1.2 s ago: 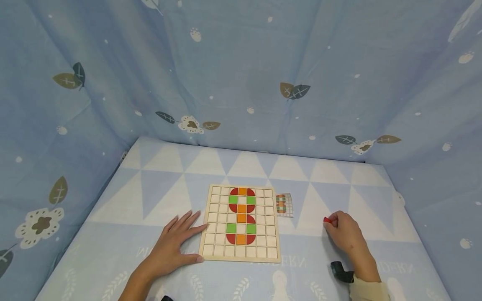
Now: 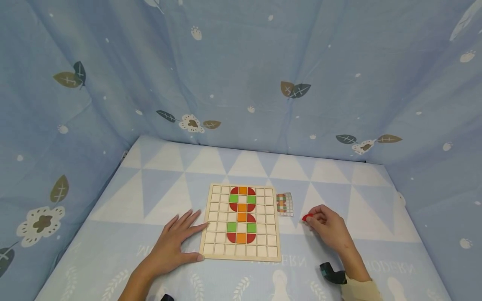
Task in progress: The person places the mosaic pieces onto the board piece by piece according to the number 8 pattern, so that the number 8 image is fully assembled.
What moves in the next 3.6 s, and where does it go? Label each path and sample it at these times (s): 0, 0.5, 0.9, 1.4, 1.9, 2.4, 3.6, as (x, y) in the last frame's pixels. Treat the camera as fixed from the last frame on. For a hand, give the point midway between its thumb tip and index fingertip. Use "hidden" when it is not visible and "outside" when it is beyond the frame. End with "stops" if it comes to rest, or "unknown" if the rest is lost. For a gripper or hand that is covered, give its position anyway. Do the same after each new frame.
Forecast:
red quarter-circle mosaic piece: (307, 217) (275, 219) (252, 219) (236, 216) stops
right hand: (307, 218) (275, 220) (253, 219) (235, 214) (229, 215) (229, 215) (300, 217)

